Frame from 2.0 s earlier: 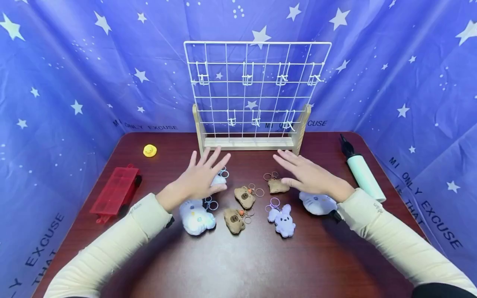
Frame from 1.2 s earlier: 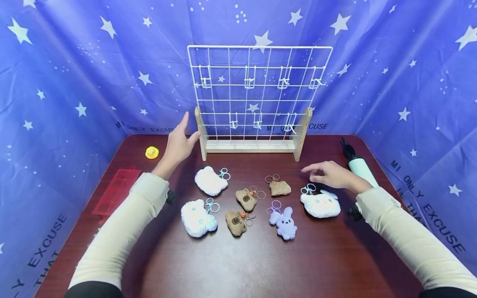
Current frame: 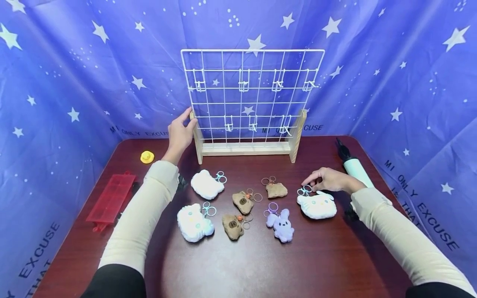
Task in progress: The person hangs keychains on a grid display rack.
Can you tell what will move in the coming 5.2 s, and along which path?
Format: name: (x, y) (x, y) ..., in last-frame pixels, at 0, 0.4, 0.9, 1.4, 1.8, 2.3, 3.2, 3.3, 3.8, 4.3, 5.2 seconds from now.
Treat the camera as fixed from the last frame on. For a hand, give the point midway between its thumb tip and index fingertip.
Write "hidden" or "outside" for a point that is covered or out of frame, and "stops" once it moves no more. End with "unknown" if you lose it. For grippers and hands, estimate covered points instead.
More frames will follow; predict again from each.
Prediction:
white cat plush keychain: (317, 206) (317, 206) (317, 206) (317, 206) (316, 204) (314, 195) (316, 166) (315, 160) (317, 146) (314, 132) (307, 116)
right hand: (312, 189) (312, 189) (314, 188) (313, 185) (314, 180) (321, 169) (331, 143) (331, 140) (334, 119) (331, 102) (324, 87)

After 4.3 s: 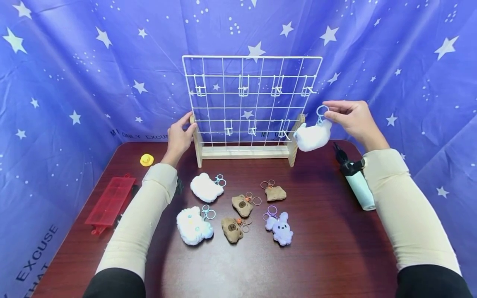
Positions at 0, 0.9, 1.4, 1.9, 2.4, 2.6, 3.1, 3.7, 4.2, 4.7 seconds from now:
white cat plush keychain: (312, 137) (305, 121) stops
right hand: (328, 108) (322, 92) (317, 93) (320, 93) (323, 102) (323, 108) (317, 126) (301, 144) (282, 159) (273, 172)

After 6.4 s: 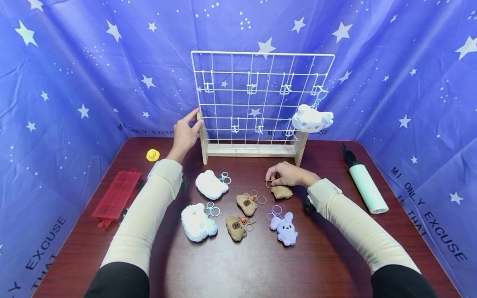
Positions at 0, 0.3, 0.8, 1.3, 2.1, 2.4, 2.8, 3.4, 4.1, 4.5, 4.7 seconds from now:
brown capybara plush keychain: (282, 192) (282, 192) (280, 193) (277, 184) (276, 174) (275, 171) (274, 166) (275, 151) (276, 133) (278, 123) (282, 121)
right hand: (274, 184) (276, 183) (277, 176) (280, 168) (283, 159) (283, 156) (282, 149) (284, 130) (287, 109) (291, 98) (294, 94)

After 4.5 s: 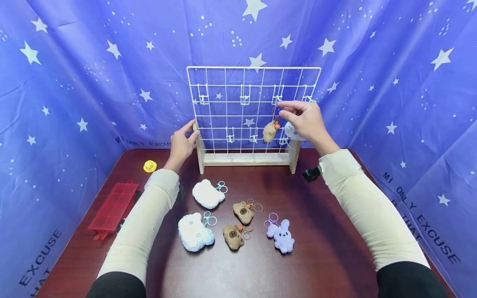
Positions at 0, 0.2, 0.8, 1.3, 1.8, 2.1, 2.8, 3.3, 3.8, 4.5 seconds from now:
right hand: (282, 108) (285, 104) (286, 101) (289, 102) (293, 109) (293, 117) (287, 143) (280, 162) (275, 182) (271, 204)

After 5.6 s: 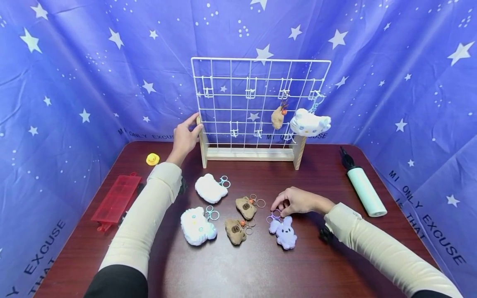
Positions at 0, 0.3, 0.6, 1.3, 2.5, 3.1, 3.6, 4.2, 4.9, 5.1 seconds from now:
purple bunny plush keychain: (285, 234) (285, 234) (286, 234) (285, 234) (278, 217) (274, 193) (271, 187) (265, 178) (265, 168) (262, 163)
right hand: (280, 215) (280, 215) (281, 215) (280, 212) (281, 196) (281, 180) (278, 172) (275, 162) (271, 149) (270, 143)

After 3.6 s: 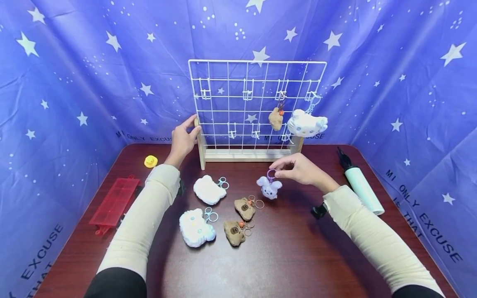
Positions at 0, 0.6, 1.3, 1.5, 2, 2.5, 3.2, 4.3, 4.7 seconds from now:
purple bunny plush keychain: (269, 188) (263, 179) (263, 168) (260, 164) (256, 148) (250, 131) (246, 121) (247, 117) (247, 117)
right hand: (276, 172) (273, 162) (269, 150) (267, 144) (262, 125) (255, 104) (253, 93) (255, 94) (258, 105)

